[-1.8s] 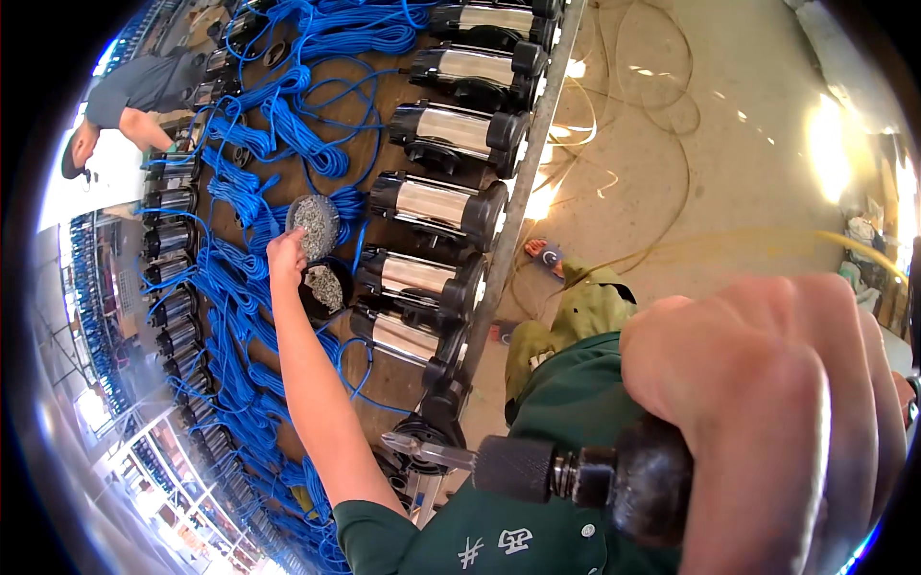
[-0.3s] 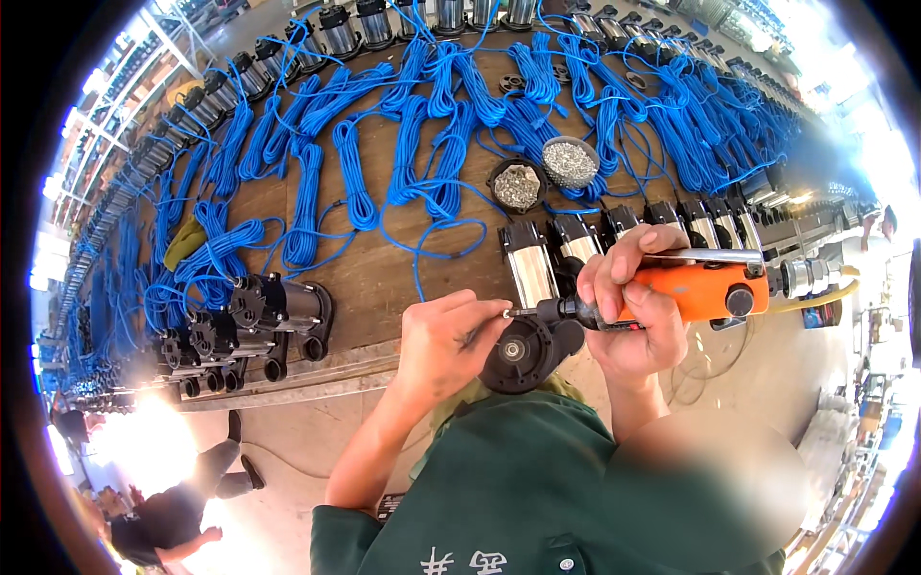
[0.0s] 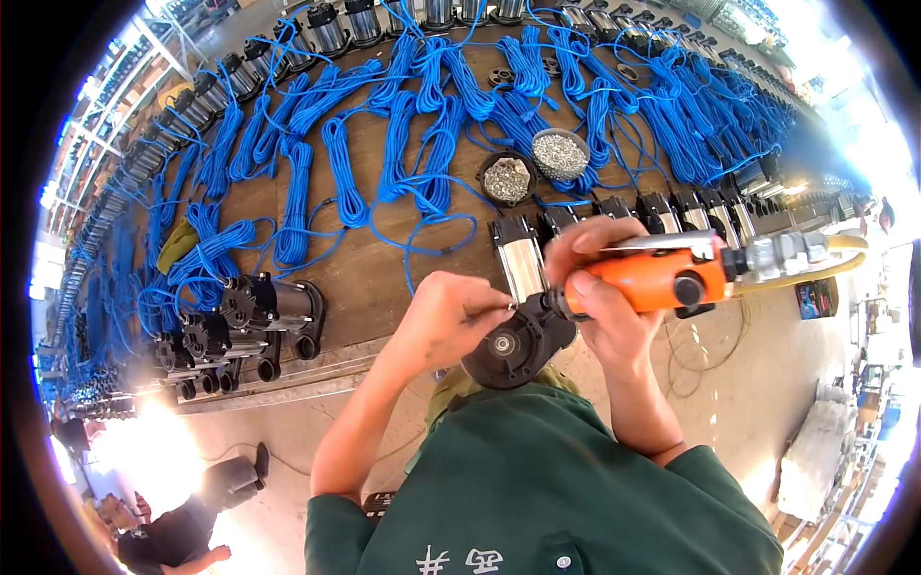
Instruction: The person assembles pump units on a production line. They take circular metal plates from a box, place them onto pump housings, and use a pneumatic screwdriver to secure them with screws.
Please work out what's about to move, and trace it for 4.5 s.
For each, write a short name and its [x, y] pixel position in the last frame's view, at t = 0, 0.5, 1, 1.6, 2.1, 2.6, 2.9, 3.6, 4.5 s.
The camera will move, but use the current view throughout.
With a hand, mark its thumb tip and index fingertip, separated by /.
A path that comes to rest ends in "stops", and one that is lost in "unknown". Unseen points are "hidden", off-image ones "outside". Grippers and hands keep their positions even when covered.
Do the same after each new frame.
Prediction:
orange pneumatic screwdriver: [645, 282] [605, 273] [577, 288] [602, 317] [604, 343] [607, 346] [579, 372] [615, 385] [672, 286]
handful of small silver screws: [511, 306] [445, 331] [453, 373] [435, 382] [476, 377] [497, 385] hidden hidden [501, 331]
left hand: [503, 315]/[509, 303] [476, 320]/[465, 311] [485, 361]/[480, 363] [424, 374]/[430, 366] [456, 376]/[470, 372] [491, 384]/[498, 379] [506, 383]/[496, 361] [504, 377]/[496, 355] [487, 311]/[507, 319]
right hand: [581, 278]/[591, 238] [550, 277]/[551, 245] [525, 298]/[525, 270] [547, 320]/[551, 283] [544, 359]/[549, 315] [553, 366]/[555, 324] [527, 380]/[520, 359] [555, 387]/[551, 370] [628, 299]/[636, 256]

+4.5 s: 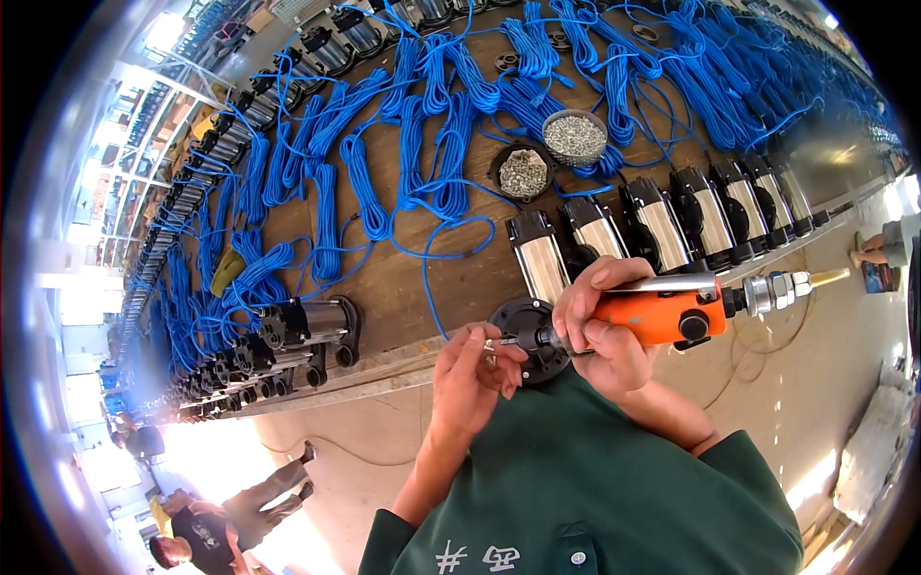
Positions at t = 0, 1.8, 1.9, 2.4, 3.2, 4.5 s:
orange pneumatic screwdriver: [652, 313] [627, 293] [643, 304] [691, 354] [642, 342] [635, 370]
handful of small silver screws: [489, 349] [485, 325] [494, 329] [549, 362] [456, 351] [501, 373]
left hand: [474, 330]/[497, 336] [472, 321]/[485, 318] [476, 323]/[491, 325] [550, 372]/[560, 341] [449, 344]/[458, 331] [487, 370]/[498, 372]
right hand: [595, 330]/[602, 278] [554, 301]/[556, 250] [576, 312]/[579, 259] [636, 355]/[656, 316] [589, 349]/[595, 326] [572, 380]/[580, 337]

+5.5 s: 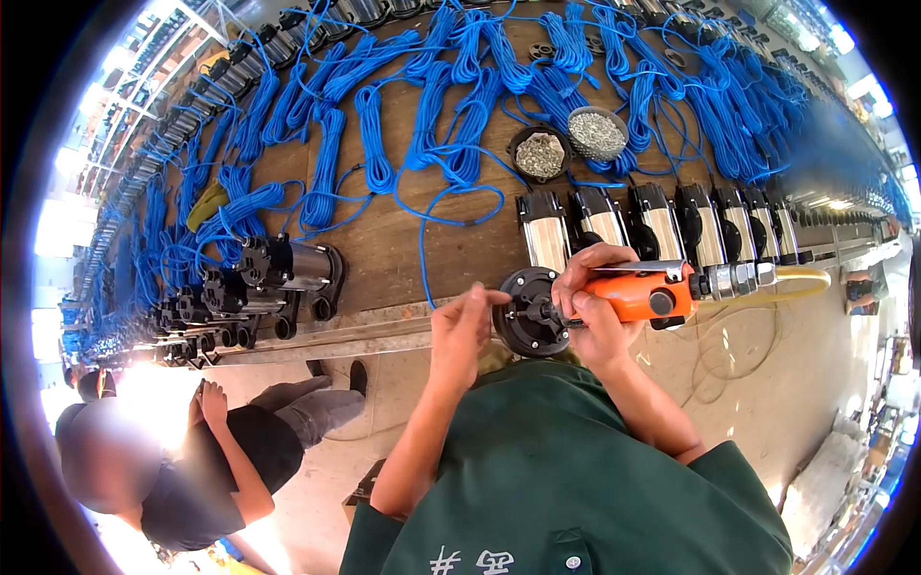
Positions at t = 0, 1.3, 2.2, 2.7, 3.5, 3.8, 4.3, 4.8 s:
orange pneumatic screwdriver: [633, 295] [708, 318] [671, 295] [678, 299] [749, 374] [749, 259] hidden hidden
left hand: [481, 293]/[502, 303] [519, 299]/[534, 319] [599, 404]/[575, 414] outside [561, 182]/[553, 179] [523, 179]/[519, 181] [466, 503]/[467, 504] [422, 532]/[423, 535]
right hand: [578, 297]/[586, 256] [636, 323]/[656, 282] [611, 291]/[621, 274] [619, 297]/[628, 270] [718, 371]/[723, 359] [728, 270]/[712, 259] [648, 198]/[647, 201] [439, 410]/[442, 399]

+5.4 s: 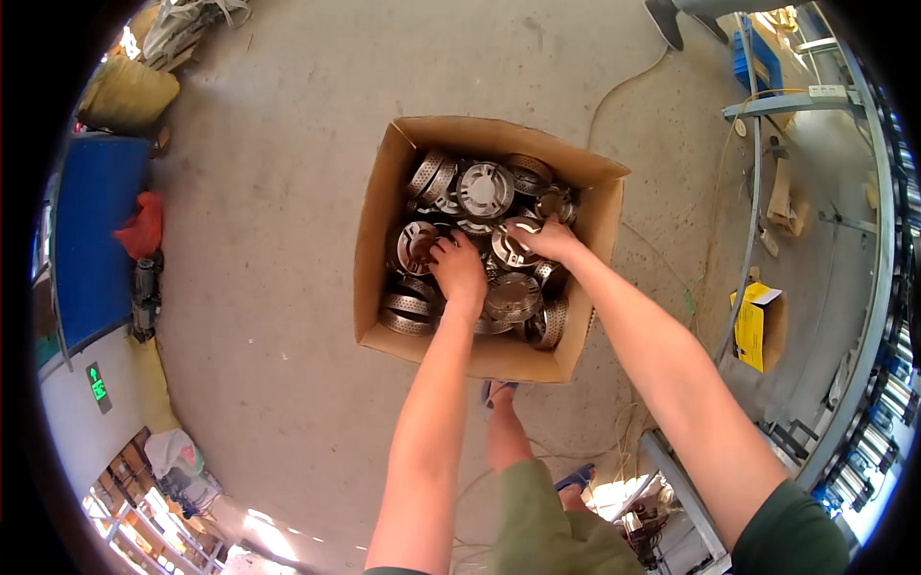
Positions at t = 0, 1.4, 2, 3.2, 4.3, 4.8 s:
bunch of circular metal plates: [507, 273] [483, 290] [479, 300] outside outside outside
left hand: [467, 266]/[452, 234] [487, 283]/[418, 310] [455, 288]/[424, 301] outside outside outside
right hand: [510, 230]/[546, 216] [491, 255]/[507, 250] [488, 258]/[486, 270] outside outside outside

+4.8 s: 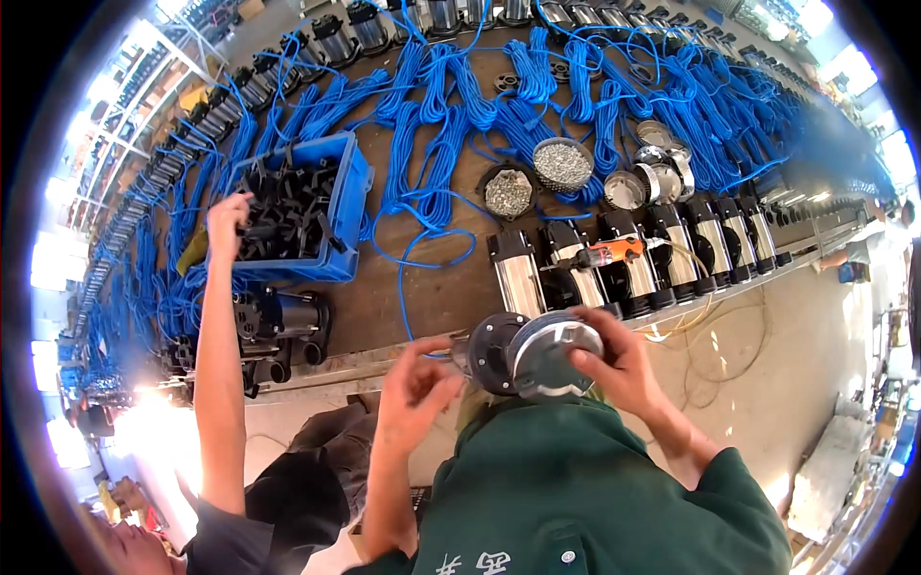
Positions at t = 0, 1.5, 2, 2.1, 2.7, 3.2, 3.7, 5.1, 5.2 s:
orange pneumatic screwdriver: [610, 253] [610, 253] [610, 253] [610, 253] [606, 245] [697, 255] [775, 320] [693, 299] [686, 300]
circular slotted metal plate: [554, 355] [515, 347] stops
few small silver screws: hidden hidden hidden hidden hidden [494, 190] [492, 187] [515, 306] [522, 306]
left hand: [467, 386]/[455, 350] [528, 383]/[473, 344] [522, 385]/[472, 340] [522, 388]/[470, 339] [501, 206]/[503, 190] [482, 183]/[490, 186] [489, 179]/[489, 180] [505, 292]/[514, 307] [516, 297]/[522, 310]
right hand: [568, 360]/[570, 316] [532, 385]/[522, 300] [607, 288]/[599, 282] [616, 275]/[607, 277] [585, 232]/[580, 245] [683, 250]/[661, 234] [733, 314]/[752, 265] [637, 299]/[627, 263] [632, 300]/[625, 268]

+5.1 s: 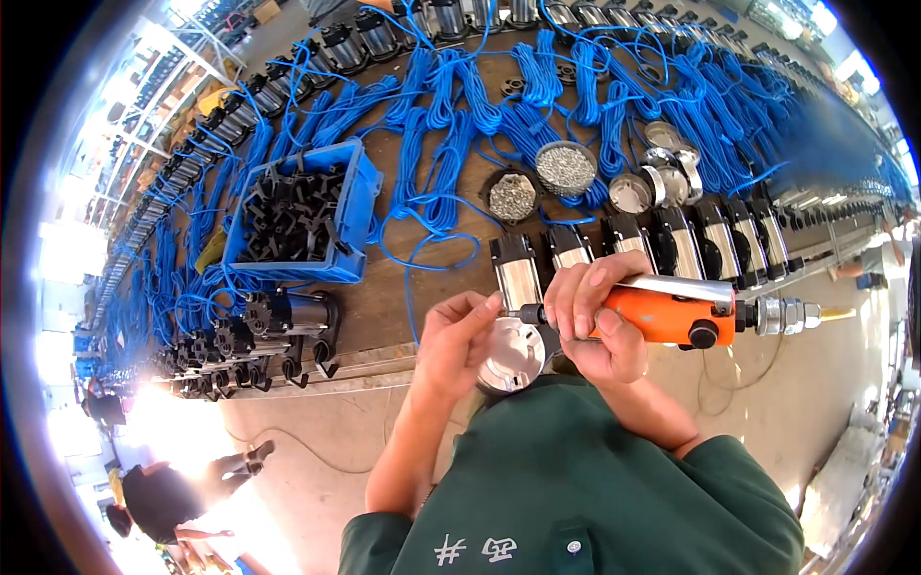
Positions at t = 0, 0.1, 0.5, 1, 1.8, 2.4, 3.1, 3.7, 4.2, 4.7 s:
orange pneumatic screwdriver: [662, 313] [659, 314] [640, 320] [620, 319] [625, 333] [608, 342] [605, 346] [606, 352] [605, 352] [588, 351]
few small silver screws: [502, 312] [510, 312] hidden hidden [439, 375] [476, 370] [484, 369] [484, 361] [485, 357] [489, 349]
left hand: [492, 299]/[501, 313] [504, 304]/[510, 316] [479, 334]/[469, 325] [493, 364]/[470, 346] [427, 377]/[434, 363] [459, 369]/[474, 363] [469, 364]/[484, 364] [471, 355]/[486, 355] [473, 353]/[485, 354] [477, 347]/[488, 344]
right hand: [605, 311]/[598, 275] [604, 312]/[599, 278] [586, 323]/[593, 293] [567, 325]/[574, 300] [563, 342]/[560, 305] [551, 354]/[540, 319] [555, 361]/[543, 329] [552, 365]/[551, 333] [552, 360]/[549, 329] [536, 353]/[540, 330]

